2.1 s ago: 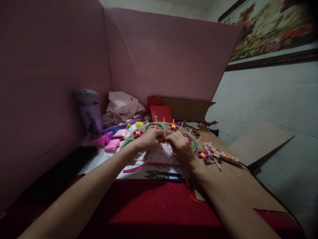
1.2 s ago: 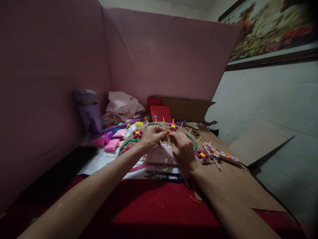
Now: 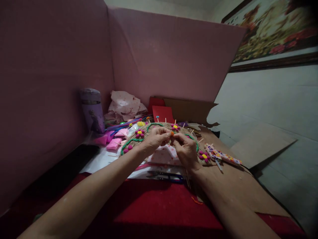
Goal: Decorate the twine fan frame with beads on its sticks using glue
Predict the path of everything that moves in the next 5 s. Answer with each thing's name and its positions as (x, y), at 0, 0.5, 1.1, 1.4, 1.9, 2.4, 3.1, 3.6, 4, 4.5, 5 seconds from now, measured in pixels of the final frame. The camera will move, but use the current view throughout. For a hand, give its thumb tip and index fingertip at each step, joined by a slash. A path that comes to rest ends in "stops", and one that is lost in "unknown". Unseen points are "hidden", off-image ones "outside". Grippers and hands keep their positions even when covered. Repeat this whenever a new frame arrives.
left hand: (174, 134)/(170, 138) (171, 135)/(171, 136) (169, 136)/(171, 137) (169, 135)/(170, 138) (172, 135)/(171, 138) (169, 137)/(170, 140) (167, 138)/(169, 140) (170, 134)/(168, 139) (172, 142)/(170, 144) (173, 136)/(171, 138) (170, 138)/(172, 139)

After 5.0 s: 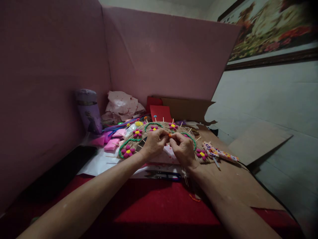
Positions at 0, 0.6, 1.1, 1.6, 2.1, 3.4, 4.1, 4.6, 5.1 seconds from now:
right hand: (171, 139)/(168, 141) (168, 135)/(169, 140) (169, 135)/(170, 140) (169, 138)/(169, 141) (170, 139)/(169, 141) (169, 136)/(171, 139) (171, 135)/(172, 138) (174, 132)/(173, 133) (172, 136)/(168, 135)

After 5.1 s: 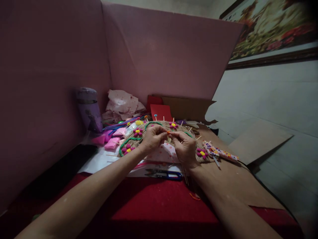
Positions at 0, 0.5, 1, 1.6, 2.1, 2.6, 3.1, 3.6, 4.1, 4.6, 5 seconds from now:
left hand: (171, 133)/(167, 135) (168, 136)/(167, 137) (171, 135)/(167, 136) (173, 134)/(169, 136) (167, 136)/(166, 138) (163, 137)/(166, 139) (166, 137)/(166, 139) (169, 135)/(168, 136) (171, 134)/(169, 136) (166, 135)/(166, 139) (165, 138)/(163, 142)
right hand: (172, 135)/(168, 134) (170, 137)/(169, 138) (171, 137)/(168, 137) (169, 135)/(169, 136) (170, 136)/(168, 139) (169, 138)/(167, 140) (169, 137)/(169, 141) (170, 134)/(169, 140) (171, 135)/(169, 139) (170, 136)/(168, 140) (168, 139)/(168, 144)

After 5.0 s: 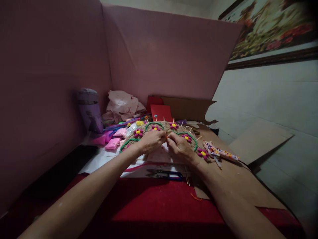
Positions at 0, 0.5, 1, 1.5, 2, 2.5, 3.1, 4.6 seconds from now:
small orange bead: (166, 137) (168, 135) (169, 134) (171, 131) (169, 132) (169, 132) (171, 133) (176, 139)
floral patterned hot glue gun: (218, 152) (218, 152) (218, 152) (218, 152) (218, 152) (218, 152) (218, 152) (207, 150)
left hand: (165, 138)/(164, 143) (165, 138)/(165, 144) (166, 139)/(166, 143) (173, 132)/(173, 133) (170, 132)/(169, 133) (170, 135)/(167, 138) (171, 133)/(170, 134) (176, 140)/(175, 142)
right hand: (168, 139)/(168, 144) (169, 138)/(169, 143) (169, 139)/(170, 143) (172, 132)/(172, 138) (173, 130)/(172, 138) (170, 135)/(170, 134) (197, 126)/(192, 124) (201, 164)/(209, 172)

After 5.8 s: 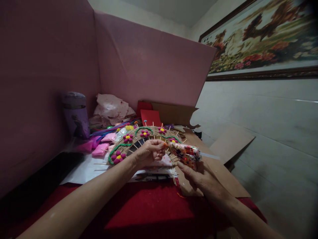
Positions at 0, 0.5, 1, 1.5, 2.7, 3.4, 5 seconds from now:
floral patterned hot glue gun: (186, 153) (186, 154) (187, 154) (187, 155) hidden (205, 152) (205, 152)
right hand: (181, 168)/(179, 166) (182, 166)/(179, 165) (182, 171)/(180, 167) (180, 164)/(184, 172) unknown

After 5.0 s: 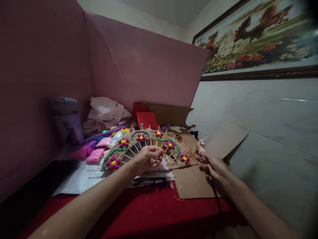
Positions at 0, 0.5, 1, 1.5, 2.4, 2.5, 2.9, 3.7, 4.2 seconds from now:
small orange bead: (162, 151) (162, 152) (157, 145) (146, 116) (148, 124) stops
floral patterned hot glue gun: (201, 153) (193, 149) (192, 146) stops
left hand: (163, 152)/(162, 154) (163, 152)/(162, 154) (158, 145)/(158, 147) (148, 116)/(147, 118) (147, 124)/(147, 125) stops
right hand: (200, 152)/(198, 153) (193, 152)/(195, 150) (173, 139)/(173, 143) (150, 146)/(150, 147) (147, 149)/(147, 149) stops

